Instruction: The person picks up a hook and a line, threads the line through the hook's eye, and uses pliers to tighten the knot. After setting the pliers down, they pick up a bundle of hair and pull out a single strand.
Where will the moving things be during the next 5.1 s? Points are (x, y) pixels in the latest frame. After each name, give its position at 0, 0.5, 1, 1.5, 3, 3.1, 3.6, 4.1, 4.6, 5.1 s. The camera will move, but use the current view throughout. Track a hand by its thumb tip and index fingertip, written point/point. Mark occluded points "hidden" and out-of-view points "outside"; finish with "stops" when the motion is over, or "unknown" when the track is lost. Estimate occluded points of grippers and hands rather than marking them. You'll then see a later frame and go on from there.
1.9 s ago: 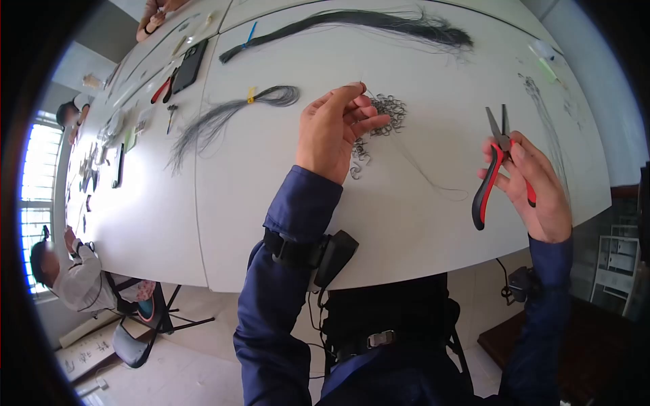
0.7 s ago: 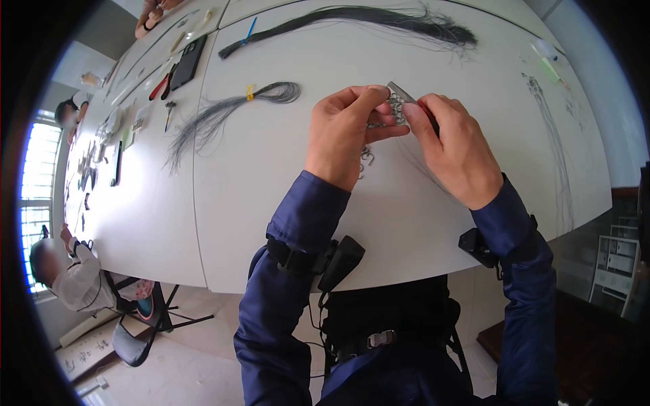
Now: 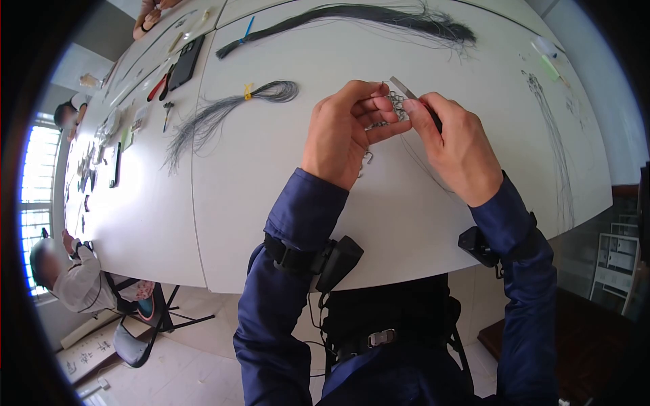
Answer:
red and black pliers: (415, 100) (450, 84) (577, 114) (613, 154) (441, 80) (444, 77) (437, 85) (455, 109) (450, 117) (447, 120)
thin gray fishing line: (418, 162) (407, 73) (473, 78) (493, 86) (513, 115) (514, 116) (510, 114) (512, 115) (425, 131) (422, 133)
small metal fishhook: (383, 86) (377, 85) (378, 88) (377, 89) (412, 93) (410, 94) (412, 80) (439, 118) (417, 103) (414, 106)
left hand: (369, 83)/(387, 91) (370, 85)/(381, 93) (371, 86)/(382, 95) (369, 87)/(380, 96) (399, 95)/(411, 100) (394, 91)/(405, 94) (397, 89)/(406, 82) (423, 120)/(430, 109) (403, 107)/(398, 104) (403, 107)/(398, 107)
right hand: (408, 105)/(422, 117) (449, 91)/(455, 108) (574, 107)/(567, 125) (613, 139)/(605, 149) (421, 94)/(424, 99) (424, 91)/(428, 95) (428, 87)/(415, 104) (457, 109)/(447, 135) (441, 128)/(456, 121) (436, 131)/(455, 125)

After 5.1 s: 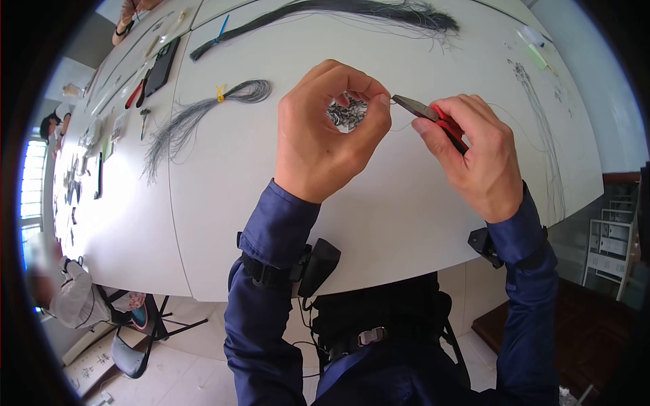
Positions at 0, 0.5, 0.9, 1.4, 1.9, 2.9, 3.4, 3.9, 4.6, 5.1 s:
red and black pliers: (429, 114) (446, 91) (574, 120) hidden (543, 74) (457, 81) (463, 84) stops
thin gray fishing line: (401, 129) (409, 133) (499, 116) (567, 194) (545, 124) hidden hidden hidden hidden hidden
small metal fishhook: (392, 99) (409, 103) (547, 108) hidden hidden hidden hidden hidden hidden hidden
thin gray fishing line: hidden hidden hidden hidden hidden hidden hidden hidden (260, 77) (277, 41)
left hand: (379, 102)/(374, 102) (396, 104)/(391, 104) (429, 157)/(427, 152) (431, 180)/(447, 167) (397, 118)/(405, 114) (206, 94)/(208, 83) (231, 106)/(228, 84) (224, 103)/(228, 91) stops
right hand: (416, 126)/(438, 119) (422, 105)/(423, 104) (559, 114)/(547, 118) unknown

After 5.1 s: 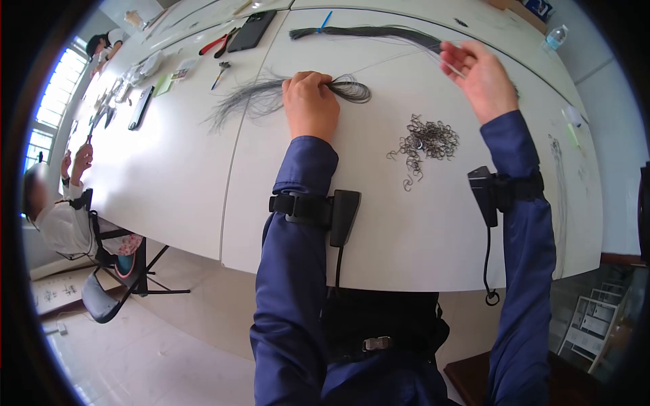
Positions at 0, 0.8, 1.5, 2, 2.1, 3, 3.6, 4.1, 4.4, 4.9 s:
thin gray fishing line: (391, 59) (473, 114) (476, 161) (472, 191) stops
small metal fishhook: hidden hidden hidden hidden (450, 135) (450, 134) (449, 130) (449, 131) (455, 127) (456, 120)
left hand: (321, 88)/(328, 81) (455, 93)/(465, 107) (467, 147)/(466, 146) (429, 134)/(434, 125) (429, 134)/(433, 125) (447, 135)/(442, 131) (445, 131)/(436, 134) (444, 134)/(437, 134) (455, 130)/(447, 131) (448, 116)/(453, 121)
right hand: (465, 43)/(454, 45) (477, 147)/(482, 146) (485, 122)/(474, 122) (462, 141)/(460, 137) (457, 141)/(456, 138) (455, 137)/(446, 139) (455, 136)/(454, 137) (457, 137)/(455, 136) (461, 131)/(458, 132) (471, 125)/(455, 131)

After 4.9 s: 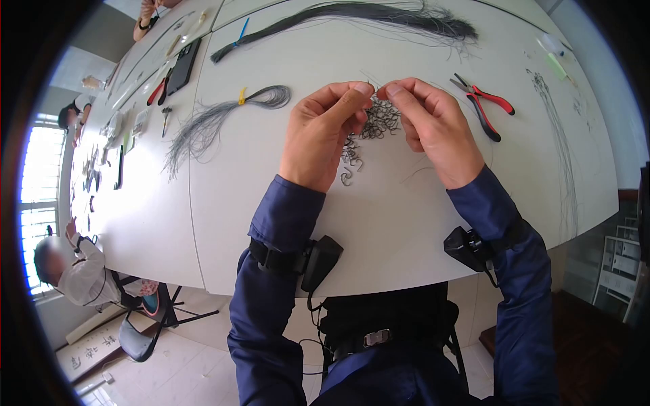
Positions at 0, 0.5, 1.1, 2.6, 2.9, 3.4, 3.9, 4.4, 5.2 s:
thin gray fishing line: (418, 171) (418, 171) (418, 170) (399, 186) (378, 145) (424, 91) (426, 112) (420, 144) (417, 144)
small metal fishhook: (374, 89) (377, 93) (384, 92) (368, 85) (332, 61) (389, 113) (405, 114) (403, 118) (396, 116)
left hand: (359, 89)/(371, 92) (365, 91)/(374, 96) (378, 94)/(379, 94) (357, 86)/(365, 90) (320, 69)/(334, 74) (379, 107)/(380, 101) (393, 119)/(392, 118) (393, 124)/(391, 123) (389, 126)/(386, 123)
right hand: (393, 89)/(380, 103) (384, 98)/(373, 111) (391, 92)/(388, 92) (368, 134)/(371, 129) (379, 134)/(377, 147) (484, 83)/(461, 77) (488, 80)/(478, 47) (405, 92)/(396, 90) (400, 103)/(395, 106)

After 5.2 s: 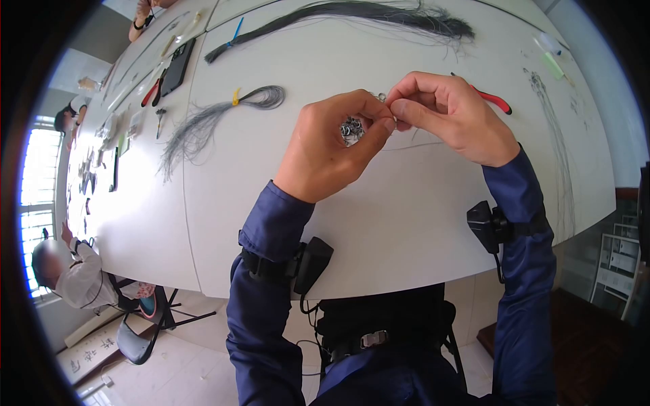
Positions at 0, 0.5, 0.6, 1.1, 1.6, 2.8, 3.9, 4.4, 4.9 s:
thin gray fishing line: (414, 146) (412, 146) (411, 146) (410, 146) (408, 146) (413, 145) (392, 137) (403, 137) (409, 136)
small metal fishhook: (393, 118) (382, 110) (381, 110) (381, 110) (385, 111) (380, 105) (366, 89) (382, 99) (388, 104)
left hand: (386, 127)/(383, 124) (377, 115)/(371, 112) (378, 116)/(371, 111) (375, 117)/(370, 114) (378, 118)/(375, 114) (375, 110)/(370, 108) (361, 95)/(357, 92) (378, 115)/(374, 108) (384, 121)/(382, 110)
right hand: (397, 104)/(391, 107) (408, 96)/(410, 98) (407, 98)/(410, 101) (407, 102)/(409, 103) (394, 109)/(391, 115) (405, 103)/(402, 105) (383, 108)/(384, 106) (397, 101)/(397, 100) (394, 100)/(391, 102)

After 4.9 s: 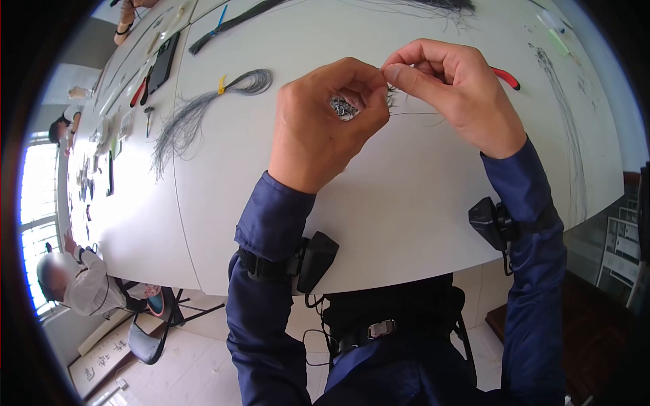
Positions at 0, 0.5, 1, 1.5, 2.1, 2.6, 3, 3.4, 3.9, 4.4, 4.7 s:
thin gray fishing line: (411, 113) (412, 113) (410, 113) (413, 114) (402, 115) (396, 117) (414, 114) (384, 116) (417, 112) (384, 115) (416, 109)
small metal fishhook: (385, 77) (388, 79) (386, 79) (393, 83) (377, 64) (380, 73) (393, 81) (370, 67) (397, 81) (373, 68) (397, 82)
left hand: (382, 96)/(378, 85) (381, 90)/(379, 83) (378, 89)/(376, 83) (387, 94)/(383, 86) (367, 67)/(363, 63) (372, 81)/(369, 77) (384, 85)/(382, 80) (361, 70)/(356, 69) (387, 85)/(383, 84) (363, 73)/(358, 71) (386, 88)/(382, 87)
right hand: (391, 72)/(388, 75) (396, 69)/(388, 76) (404, 69)/(389, 78) (399, 71)/(387, 82) (384, 77)/(381, 82) (395, 72)/(401, 67) (395, 71)/(395, 73) (386, 87)/(391, 79) (395, 68)/(395, 70) (385, 81)/(392, 77) (397, 68)/(400, 70)

